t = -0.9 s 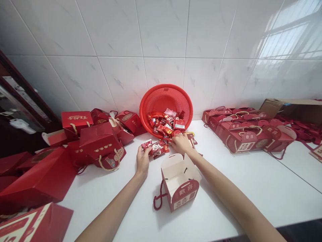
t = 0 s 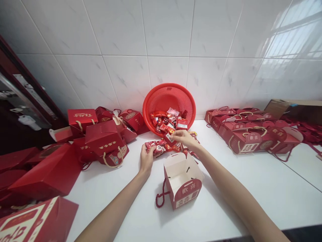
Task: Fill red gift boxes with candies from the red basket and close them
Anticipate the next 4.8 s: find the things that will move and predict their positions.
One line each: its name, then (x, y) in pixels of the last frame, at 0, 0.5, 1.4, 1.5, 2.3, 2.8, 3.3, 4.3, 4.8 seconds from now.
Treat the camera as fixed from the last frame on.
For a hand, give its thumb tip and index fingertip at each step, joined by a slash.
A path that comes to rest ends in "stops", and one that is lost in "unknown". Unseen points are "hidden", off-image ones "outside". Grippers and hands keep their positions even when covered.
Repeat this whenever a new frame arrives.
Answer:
handful of red and white wrapped candies: (152, 146) (153, 145) (147, 146) (148, 146) (143, 141) (154, 144) (156, 146) (165, 150) (179, 182)
red candy packet with white label: (170, 138) (162, 143) (160, 145) (160, 144) (162, 143) (176, 146) (178, 183) hidden hidden
small orange-red wrapped candy: hidden hidden hidden (170, 144) (179, 149) hidden hidden hidden hidden
left hand: (156, 145)/(152, 145) (160, 146)/(154, 144) (156, 145)/(148, 144) (156, 145)/(148, 144) (156, 143)/(145, 137) (163, 147)/(155, 137) (165, 149)/(159, 139) (161, 153)/(168, 152) (162, 166)/(170, 161)
right hand: (169, 137)/(170, 140) (163, 147)/(165, 148) (170, 149)/(166, 149) (170, 144)/(167, 146) (178, 138)/(176, 142) (178, 146)/(174, 148) (172, 150)/(166, 147) (172, 144)/(177, 147) (183, 155)/(181, 159)

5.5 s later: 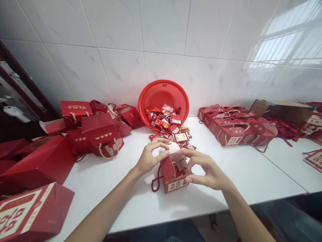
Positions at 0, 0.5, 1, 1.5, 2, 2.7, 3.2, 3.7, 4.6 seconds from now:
red gift box with dark red cord handles: (174, 172) (174, 171) (173, 171) (168, 162) (168, 161) (169, 160) (170, 158) (168, 156) (174, 157)
left hand: (168, 152)/(169, 152) (172, 154)/(174, 146) (176, 164)/(178, 156) (169, 153)/(172, 142) (157, 148)/(159, 142) (157, 146)/(159, 136) (167, 150)/(166, 133) (170, 152)/(164, 135) (176, 155)/(175, 146)
right hand: (183, 180)/(187, 177) (180, 166)/(182, 161) (181, 159)/(181, 150) (188, 147)/(187, 141) (170, 156)/(167, 155) (171, 154)/(166, 147) (165, 143)/(163, 138) (167, 141)/(166, 136) (177, 135)/(173, 132)

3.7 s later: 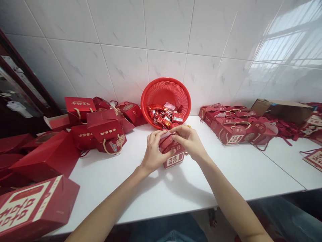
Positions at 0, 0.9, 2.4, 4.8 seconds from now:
red gift box with dark red cord handles: (172, 152) (177, 153) (289, 154) (267, 142)
left hand: (173, 148)/(167, 132) (179, 152)/(177, 143) (178, 155)/(177, 151) (144, 126)/(140, 120)
right hand: (171, 137)/(170, 133) (180, 132)/(177, 129) (294, 134)/(288, 130) unknown

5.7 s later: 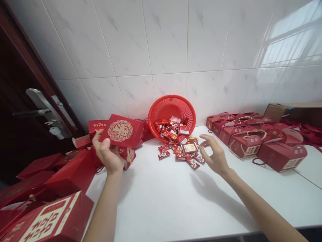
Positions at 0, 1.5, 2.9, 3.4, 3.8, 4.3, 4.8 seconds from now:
red gift box with gold emblem and cream cord: (122, 132) (175, 174) (169, 172) (170, 173) (169, 173) (171, 173) (170, 177)
left hand: (106, 136)/(108, 125) (164, 152)/(166, 153) (156, 177)/(167, 154) (161, 176)/(170, 160) (158, 172)/(166, 153) (162, 158)/(168, 151) (156, 145)/(165, 147)
right hand: (201, 146)/(198, 138) (177, 176)/(174, 164) (174, 179)/(176, 149) (172, 179)/(172, 169) (184, 152)/(178, 153) (184, 134)/(183, 131) (178, 137)/(182, 133)

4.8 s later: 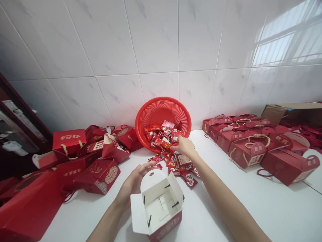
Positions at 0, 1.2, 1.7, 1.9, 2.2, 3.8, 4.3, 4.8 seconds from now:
red candy with round white emblem: hidden hidden hidden hidden hidden (178, 162) (171, 161) (164, 159)
left hand: (142, 164)/(154, 163) (162, 166)/(160, 165) (166, 165)/(163, 161) (163, 161)/(160, 160) (163, 161)/(159, 160) (165, 163)/(160, 161) unknown
right hand: (171, 147)/(176, 142) (178, 140)/(177, 138) (176, 155)/(176, 153) (190, 163)/(189, 155) (192, 159)/(188, 155) (182, 162)/(180, 162) (187, 157)/(182, 156) (179, 161)/(179, 155)

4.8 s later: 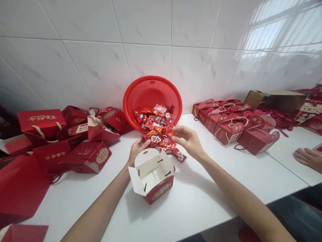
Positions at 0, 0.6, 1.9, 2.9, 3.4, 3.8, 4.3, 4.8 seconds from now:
red gift box with gold emblem and cream cord: (153, 176) (153, 176) (152, 183) (156, 167) stops
handful of red and gold wrapped candies: (153, 138) (149, 146) (147, 178) hidden hidden hidden hidden hidden
red candy with round white emblem: (155, 139) (154, 153) hidden hidden hidden hidden hidden hidden
left hand: (153, 139)/(150, 137) (149, 154)/(144, 141) (137, 170)/(147, 158) (144, 154)/(147, 143) (151, 154)/(153, 152) (154, 161)/(156, 158) (149, 154)/(151, 149) (140, 169)/(146, 154)
right hand: (171, 139)/(170, 134) (159, 152)/(161, 144) (153, 167)/(147, 165) (159, 166)/(156, 160) (161, 158)/(161, 151) (166, 150)/(163, 145) (174, 144)/(172, 135) (173, 146)/(172, 136)

